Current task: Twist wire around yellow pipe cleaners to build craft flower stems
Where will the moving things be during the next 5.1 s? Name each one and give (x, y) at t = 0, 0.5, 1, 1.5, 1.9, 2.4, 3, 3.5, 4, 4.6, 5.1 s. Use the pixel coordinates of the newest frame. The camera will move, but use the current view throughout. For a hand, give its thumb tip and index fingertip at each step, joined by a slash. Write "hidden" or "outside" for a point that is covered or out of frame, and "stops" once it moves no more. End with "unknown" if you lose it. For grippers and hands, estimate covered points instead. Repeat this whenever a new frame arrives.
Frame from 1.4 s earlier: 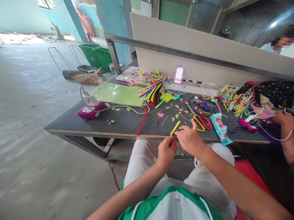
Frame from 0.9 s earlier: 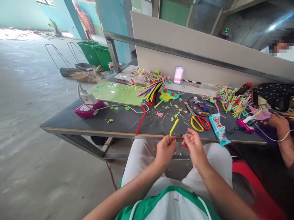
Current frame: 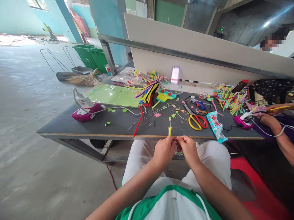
yellow pipe cleaner stem with thin wire: (170, 134) (170, 135) (171, 136) (169, 136) (175, 136) (174, 139) (174, 137) (174, 135) (176, 135) (178, 135) (176, 137)
left hand: (175, 142)/(176, 142) (173, 142)/(173, 147) (174, 146)/(175, 150) (174, 144)/(176, 148) (168, 142)/(171, 137) (175, 144)/(179, 142) (178, 141)/(175, 144) (178, 139)/(176, 141) (177, 138)/(176, 142) (178, 139)/(177, 143) (179, 141)/(176, 145)
right hand: (178, 136)/(175, 140) (180, 136)/(177, 144) (181, 135)/(178, 143) (177, 139)/(176, 143) (182, 135)/(181, 138) (184, 134)/(182, 137) (182, 137)/(179, 137) (177, 142)/(175, 136) (177, 143)/(175, 141) (177, 145)/(179, 142) (178, 145)/(178, 141)

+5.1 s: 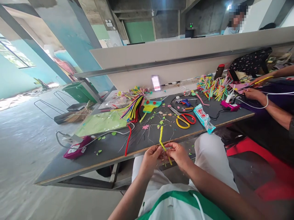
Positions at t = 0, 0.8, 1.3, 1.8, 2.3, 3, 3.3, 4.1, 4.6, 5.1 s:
left hand: (163, 147)/(164, 151) (164, 149)/(166, 147) (164, 146)/(164, 148) (163, 146)/(164, 148) (163, 146)/(165, 148) (166, 150)/(168, 150) (152, 128)/(155, 123) (162, 123)/(162, 126) stops
right hand: (165, 151)/(165, 147) (166, 151)/(166, 147) (171, 143)/(172, 139) (170, 139)/(170, 141) (165, 143)/(165, 135) (162, 140)/(161, 141) (162, 141)/(162, 143) (173, 135)/(172, 137) (175, 129)/(174, 131) (174, 131)/(172, 133)

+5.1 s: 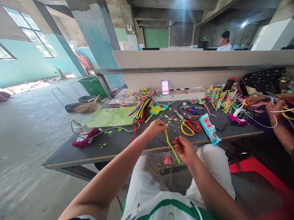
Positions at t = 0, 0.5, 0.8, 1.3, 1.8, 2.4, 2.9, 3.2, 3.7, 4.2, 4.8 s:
right hand: (179, 136)/(177, 138) (179, 135)/(177, 136) (178, 130)/(177, 130) (180, 129)/(178, 132) (178, 131)/(175, 132) (171, 139)/(173, 140) (169, 144)/(172, 140) (170, 146)/(171, 137) (169, 144)/(168, 141) (169, 145)/(166, 143) (168, 146)/(168, 143)

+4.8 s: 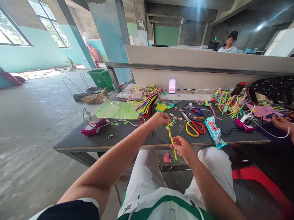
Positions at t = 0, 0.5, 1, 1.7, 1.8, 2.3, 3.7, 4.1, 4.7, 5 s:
yellow pipe cleaner stem with thin wire: (172, 141) (172, 140) (174, 140) (174, 140) (175, 139) (176, 140) (151, 156) (152, 158) (149, 159) (149, 159)
left hand: (172, 121)/(169, 124) (170, 121)/(168, 124) (172, 121)/(169, 124) (171, 120)/(168, 123) (171, 119)/(168, 123) (172, 119)/(171, 122) (156, 150)/(158, 152) (153, 140)/(156, 142) (154, 152)/(154, 155) (155, 151)/(153, 155)
right hand: (173, 144)/(173, 141) (173, 145)/(173, 145) (175, 147)/(175, 145) (176, 143)/(173, 144) (176, 142)/(173, 143) (176, 143)/(175, 141) (165, 154)/(162, 150) (165, 155)/(162, 153) stops

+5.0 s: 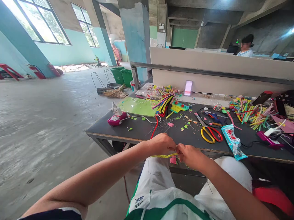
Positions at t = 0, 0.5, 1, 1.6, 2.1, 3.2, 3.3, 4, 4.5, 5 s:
yellow pipe cleaner stem with thin wire: (167, 156) (173, 149) (175, 133) (173, 135) (174, 135) (175, 134) (175, 135) (174, 135) (173, 136) (176, 139)
left hand: (174, 150)/(171, 153) (175, 142)/(181, 137) (169, 146)/(168, 141) (173, 145)/(173, 143) (172, 147)/(172, 147) (168, 142)/(168, 140) (168, 142)/(168, 140) (178, 141)/(179, 139) (176, 139)/(176, 140) (178, 143)/(178, 143)
right hand: (182, 156)/(178, 154) (183, 151)/(180, 150) (184, 138)/(183, 140) (182, 142)/(181, 142) (182, 141)/(182, 143) (182, 142)/(181, 143) (181, 143)/(181, 144) (180, 143)/(179, 144) (180, 143)/(179, 144) (181, 143)/(182, 143)

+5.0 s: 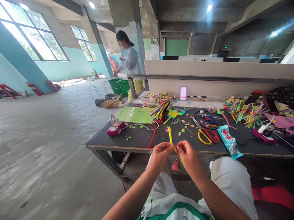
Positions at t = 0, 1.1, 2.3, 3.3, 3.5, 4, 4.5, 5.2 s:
yellow pipe cleaner stem with thin wire: (172, 144) (185, 149) (178, 151) (177, 145) (183, 143) (190, 143) (188, 148) (188, 140)
left hand: (174, 147)/(174, 147) (180, 163)/(185, 155) (179, 154)/(178, 157) (178, 148)/(177, 152) (180, 152)/(181, 157) (187, 153)/(190, 156) (185, 159)/(186, 164) (180, 151)/(185, 152)
right hand: (178, 147)/(178, 146) (184, 148)/(185, 152) (179, 154)/(179, 149) (187, 153)/(191, 160) (185, 148)/(186, 148) (186, 143)/(189, 150) (184, 149)/(187, 156) (183, 138)/(187, 146)

